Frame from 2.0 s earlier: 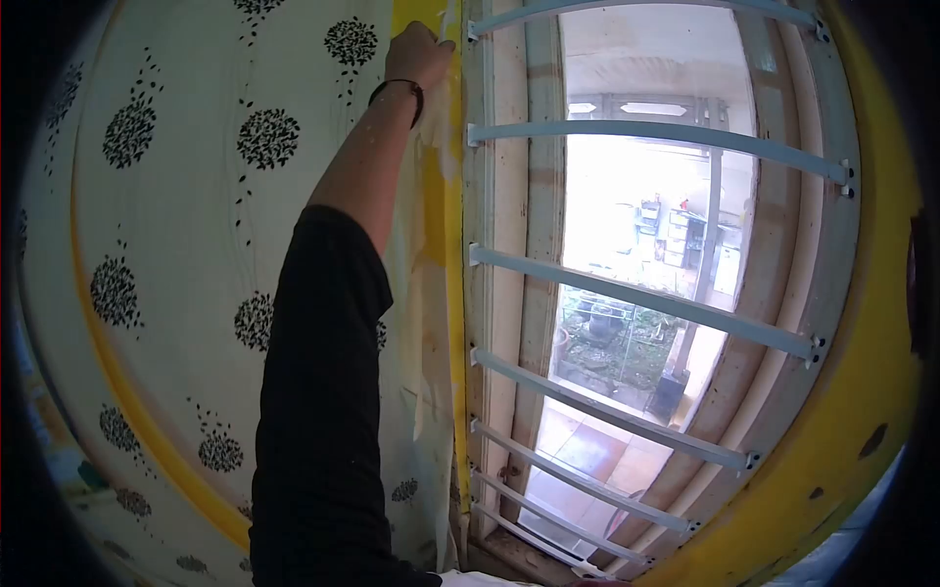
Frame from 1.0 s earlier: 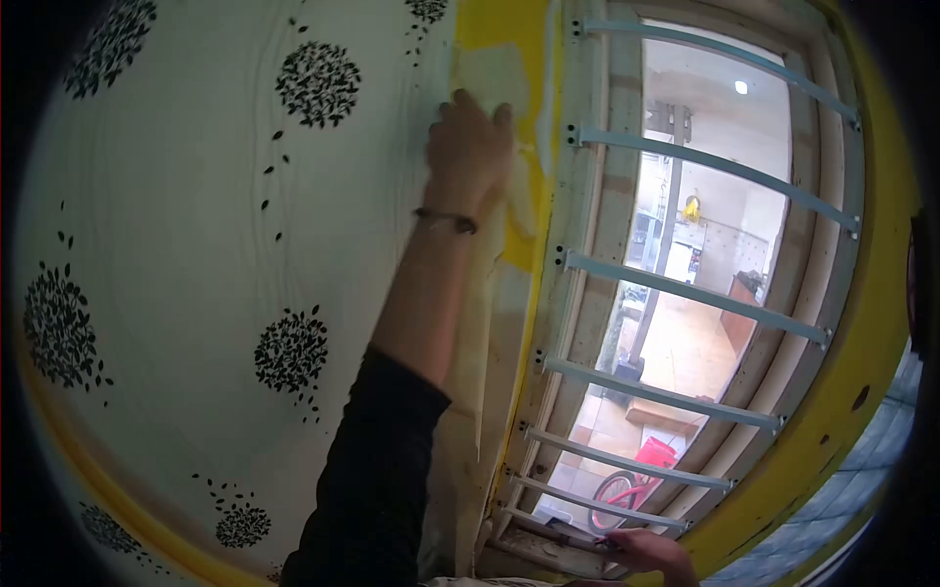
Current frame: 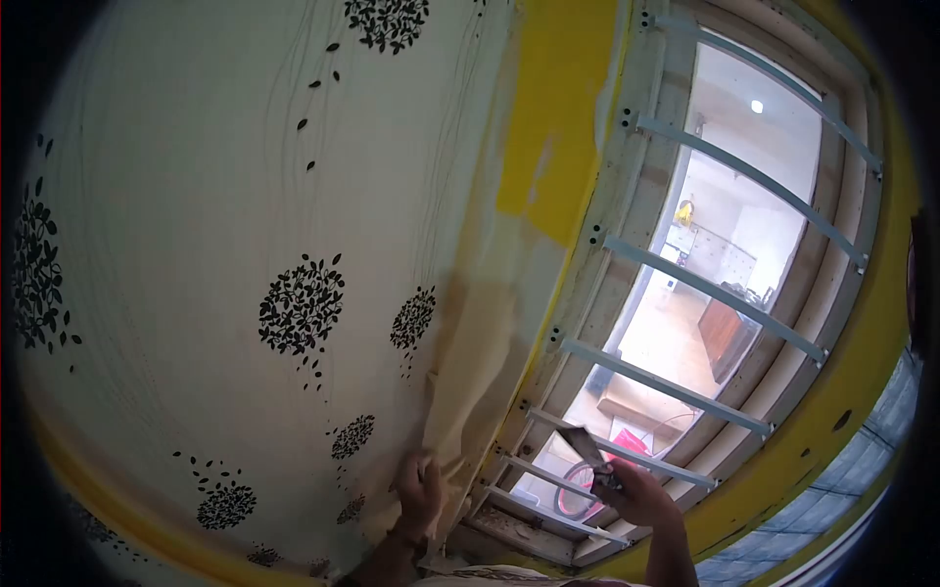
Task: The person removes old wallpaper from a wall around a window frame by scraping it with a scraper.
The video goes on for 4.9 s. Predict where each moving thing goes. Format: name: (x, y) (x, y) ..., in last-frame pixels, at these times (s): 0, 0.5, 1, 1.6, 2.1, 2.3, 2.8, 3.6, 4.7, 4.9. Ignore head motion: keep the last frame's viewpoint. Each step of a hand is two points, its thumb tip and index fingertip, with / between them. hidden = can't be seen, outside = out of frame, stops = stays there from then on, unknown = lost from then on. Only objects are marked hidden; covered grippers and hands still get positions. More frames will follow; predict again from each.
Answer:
metal scraper with patterned handle: (589, 453) (616, 159) (548, 17) (593, 36) (653, 86) (642, 108) (607, 167) (630, 200) (545, 288) (539, 318)
long cream wallpaper strip: (463, 396) (457, 462) (459, 447) (445, 449) (466, 394) (453, 380) (442, 436) (460, 428) (441, 493) (441, 482)
left hand: (434, 461)/(431, 458) (417, 550)/(409, 545) (471, 517)/(462, 511) (501, 150)/(495, 109) (485, 100)/(486, 96) (433, 255)/(435, 248) (413, 516)/(410, 512) (460, 344)/(461, 319) (412, 535)/(410, 529) (440, 469)/(423, 452)
right hand: (594, 493)/(599, 481) (650, 226)/(644, 193) (576, 19)/(568, 2) (634, 55)/(611, 31) (692, 117)/(676, 89) (687, 136)/(668, 109) (650, 168)/(636, 155) (673, 200)/(656, 185) (587, 287)/(571, 270) (578, 325)/(561, 305)

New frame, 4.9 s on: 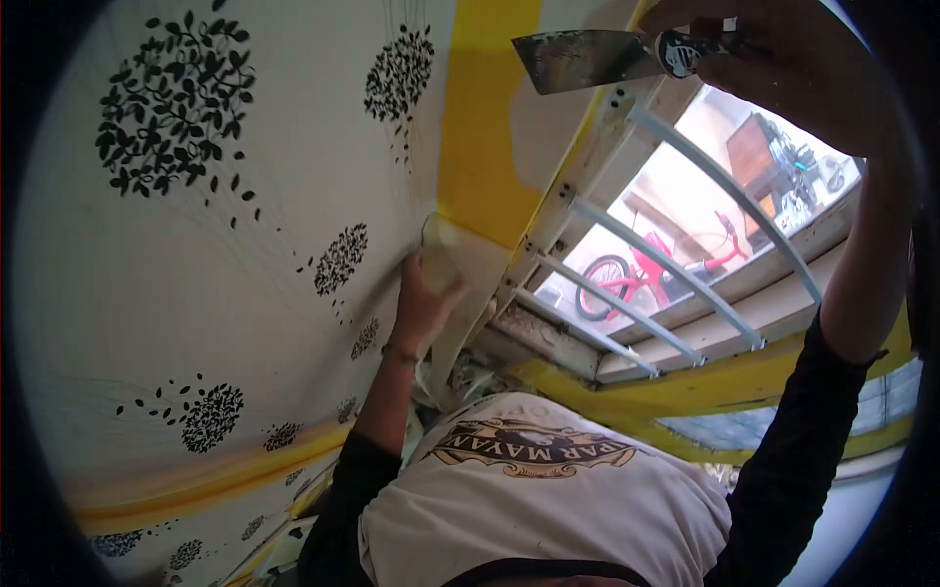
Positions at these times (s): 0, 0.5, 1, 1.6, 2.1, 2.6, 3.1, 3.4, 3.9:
metal scraper with patterned handle: (620, 56) (581, 250) (527, 306) (466, 304) (457, 321) (451, 323) (451, 345) (433, 361) hidden
long cream wallpaper strip: (461, 286) (449, 312) (428, 356) (415, 391) (407, 407) (403, 413) (398, 423) (410, 437) (447, 475)
left hand: (457, 280)/(436, 257) (430, 300)/(434, 297) (403, 373)/(407, 369) (393, 414)/(393, 410) (386, 425)/(386, 420) (380, 441)/(378, 436) (373, 455)/(373, 452) (381, 474)/(379, 474) (432, 515)/(428, 507)
right hand: (695, 80)/(659, 41) (641, 265)/(612, 241) (558, 311)/(540, 297) (475, 327)/(470, 307) (463, 344)/(460, 328) (455, 345)/(456, 335) (453, 360)/(451, 350) (444, 379)/(439, 366) (475, 432)/(472, 427)

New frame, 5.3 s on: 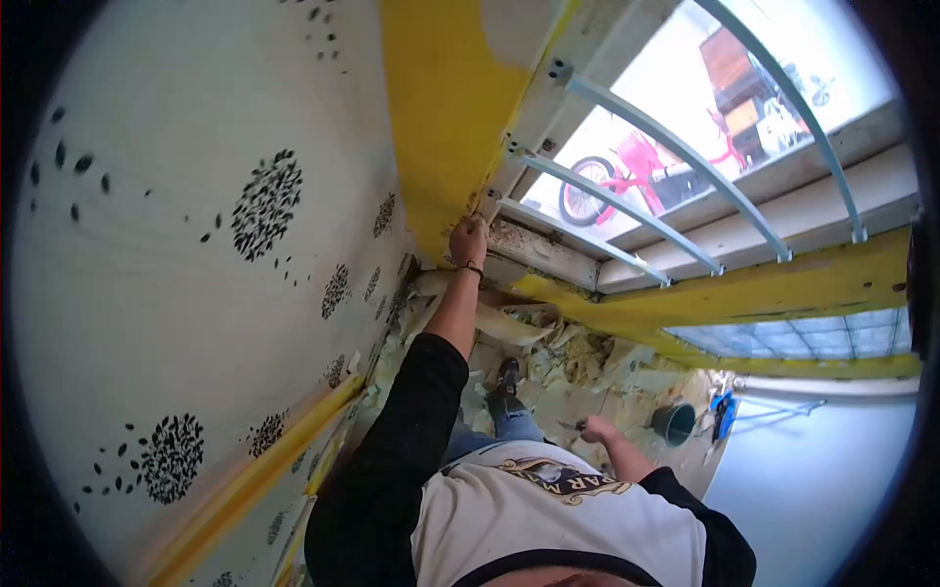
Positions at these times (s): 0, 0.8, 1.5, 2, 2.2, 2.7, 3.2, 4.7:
metal scraper with patterned handle: (576, 426) (548, 391) (559, 381) (576, 413) (579, 406) (572, 392) (553, 357) hidden
narrow cream wallpaper strip: (483, 210) (449, 265) (522, 355) hidden hidden hidden hidden hidden
wide tan wallpaper piece: (504, 270) (504, 270) (504, 270) (485, 261) (497, 267) (506, 311) (482, 327) (482, 327)
left hand: (482, 217)/(481, 230) (458, 291)/(450, 299) (518, 343)/(507, 345) (465, 262)/(459, 258) (477, 276)/(474, 276) (520, 345)/(519, 346) (456, 317)/(450, 317) (411, 273)/(413, 272)
right hand: (585, 434)/(575, 426) (562, 404)/(551, 391) (568, 392)/(556, 379) (585, 421)/(573, 413) (588, 415)/(576, 407) (579, 400)/(568, 393) (560, 365)/(551, 357) (501, 326)/(502, 324)

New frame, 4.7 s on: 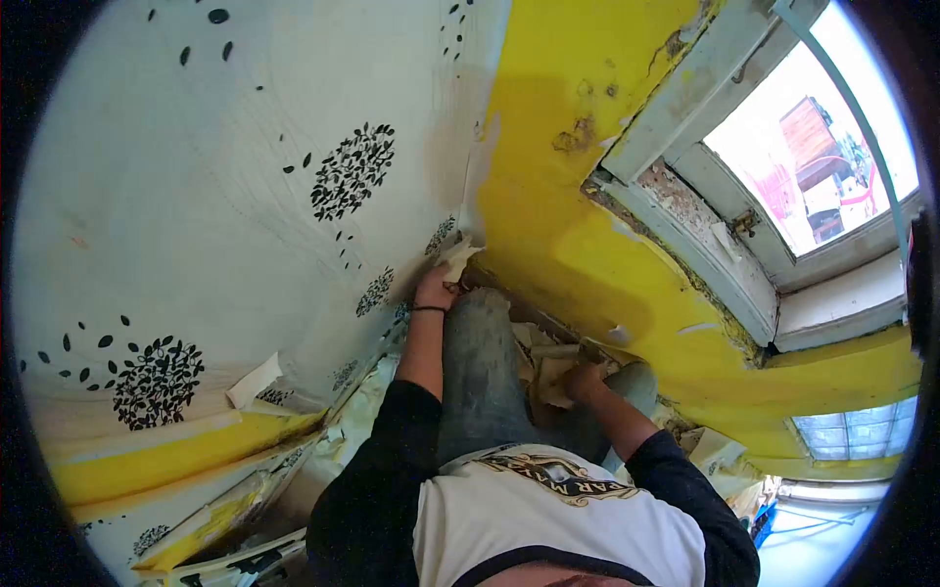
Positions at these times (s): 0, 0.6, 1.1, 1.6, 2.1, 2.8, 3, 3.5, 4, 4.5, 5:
metal scraper with patterned handle: hidden hidden hidden hidden (578, 184) (570, 174) (578, 180) (628, 159) (723, 181) (695, 229) (665, 223)
small white wallpaper scrap: (458, 257) (482, 246) (483, 251) (476, 239) (470, 219) (458, 192) (448, 216) (582, 285) hidden hidden hidden
left hand: (447, 263)/(452, 263) (462, 230)/(459, 229) (467, 232)/(463, 233) (464, 227)/(463, 229) (471, 234)/(469, 236) (482, 192)/(476, 194) (471, 185)/(469, 186) (592, 303)/(589, 279) (494, 149)/(483, 149) (493, 140)/(489, 144) (575, 183)/(574, 167)
right hand: (571, 388)/(573, 384) (561, 389)/(560, 371) (558, 395)/(558, 388) (567, 391)/(568, 386) (629, 224)/(617, 193) (623, 196)/(595, 166) (638, 206)/(606, 176) (699, 192)/(671, 163) (780, 209)/(762, 179) (738, 269)/(722, 238) (719, 252)/(694, 229)

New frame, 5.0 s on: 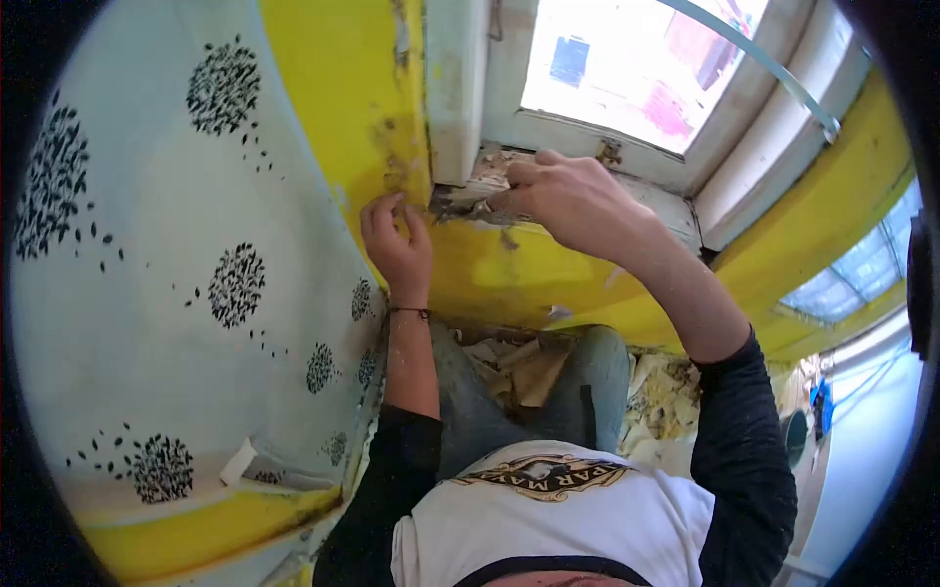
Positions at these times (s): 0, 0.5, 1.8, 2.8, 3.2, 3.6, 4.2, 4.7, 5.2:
metal scraper with patterned handle: (482, 205) (574, 160) (715, 250) (676, 285) (571, 242) (482, 218) (505, 107) (494, 115) (429, 101)
left hand: (412, 210)/(404, 198) (502, 229)/(491, 197) (631, 242)/(628, 189) (513, 263)/(504, 221) (490, 261)/(481, 225) (438, 248)/(414, 221) (417, 169)/(394, 155) (403, 42)/(393, 44) (348, 85)/(329, 68)
right hand: (552, 201)/(515, 195) (627, 176)/(601, 159) (739, 290)/(735, 261) (708, 326)/(701, 299) (616, 262)/(594, 248) (538, 237)/(509, 222) (564, 136)/(541, 92) (538, 181)/(534, 147) (473, 174)/(475, 131)

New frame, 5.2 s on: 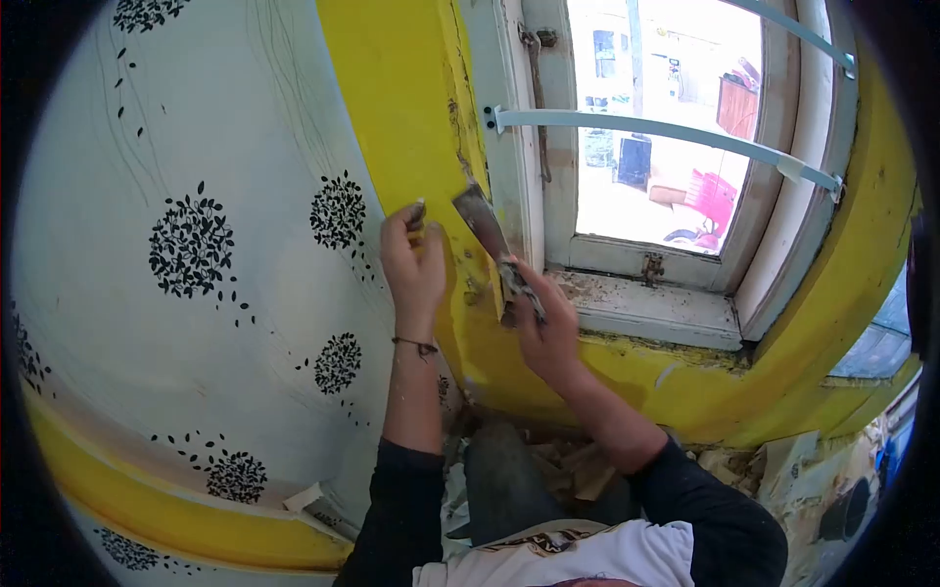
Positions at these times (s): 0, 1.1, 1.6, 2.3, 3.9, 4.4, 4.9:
metal scraper with patterned handle: (493, 242) (533, 194) (556, 124) outside hidden hidden hidden
left hand: (434, 225)/(419, 208) (482, 254)/(437, 220) (504, 231)/(452, 191) (477, 186)/(463, 189) outside unknown
right hand: (527, 299)/(527, 266) (584, 203)/(571, 186) (622, 149)/(608, 126) (562, 75)/(539, 15) (751, 576)/(745, 569) unknown

